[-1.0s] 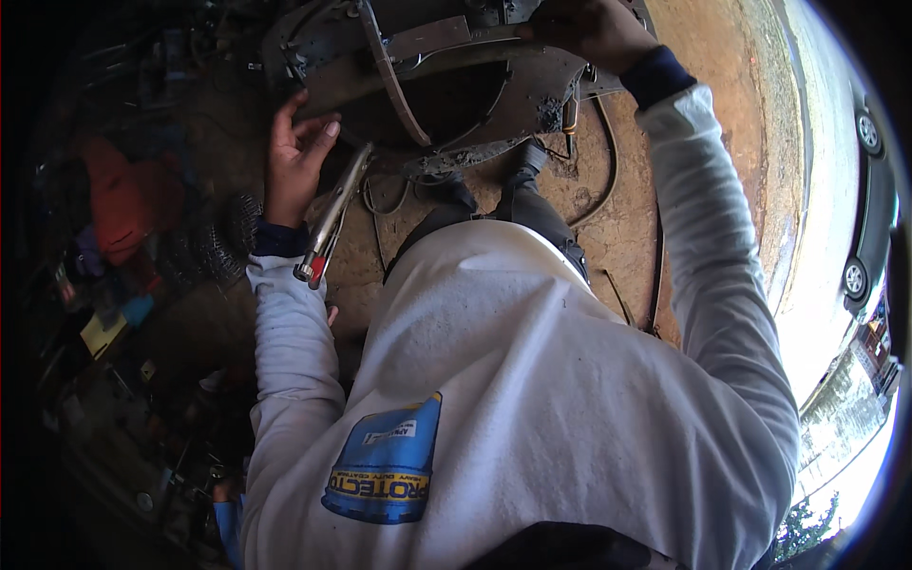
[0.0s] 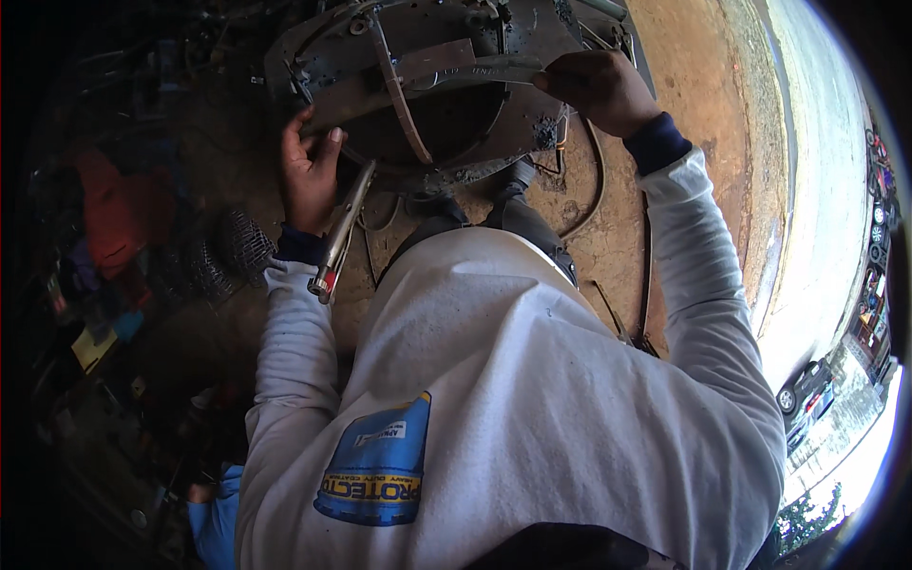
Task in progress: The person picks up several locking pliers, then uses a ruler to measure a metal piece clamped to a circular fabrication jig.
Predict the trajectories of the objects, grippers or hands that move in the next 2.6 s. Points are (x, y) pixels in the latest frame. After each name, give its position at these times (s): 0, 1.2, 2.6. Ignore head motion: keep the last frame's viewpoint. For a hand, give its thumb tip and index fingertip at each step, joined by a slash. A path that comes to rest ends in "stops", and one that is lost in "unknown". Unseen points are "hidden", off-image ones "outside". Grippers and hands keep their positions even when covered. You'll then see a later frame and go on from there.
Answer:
silver open-end wrench: (499, 74) (486, 104) (500, 53)
right hand: (545, 83)/(547, 81) (534, 142)/(554, 159) (524, 58)/(529, 49)

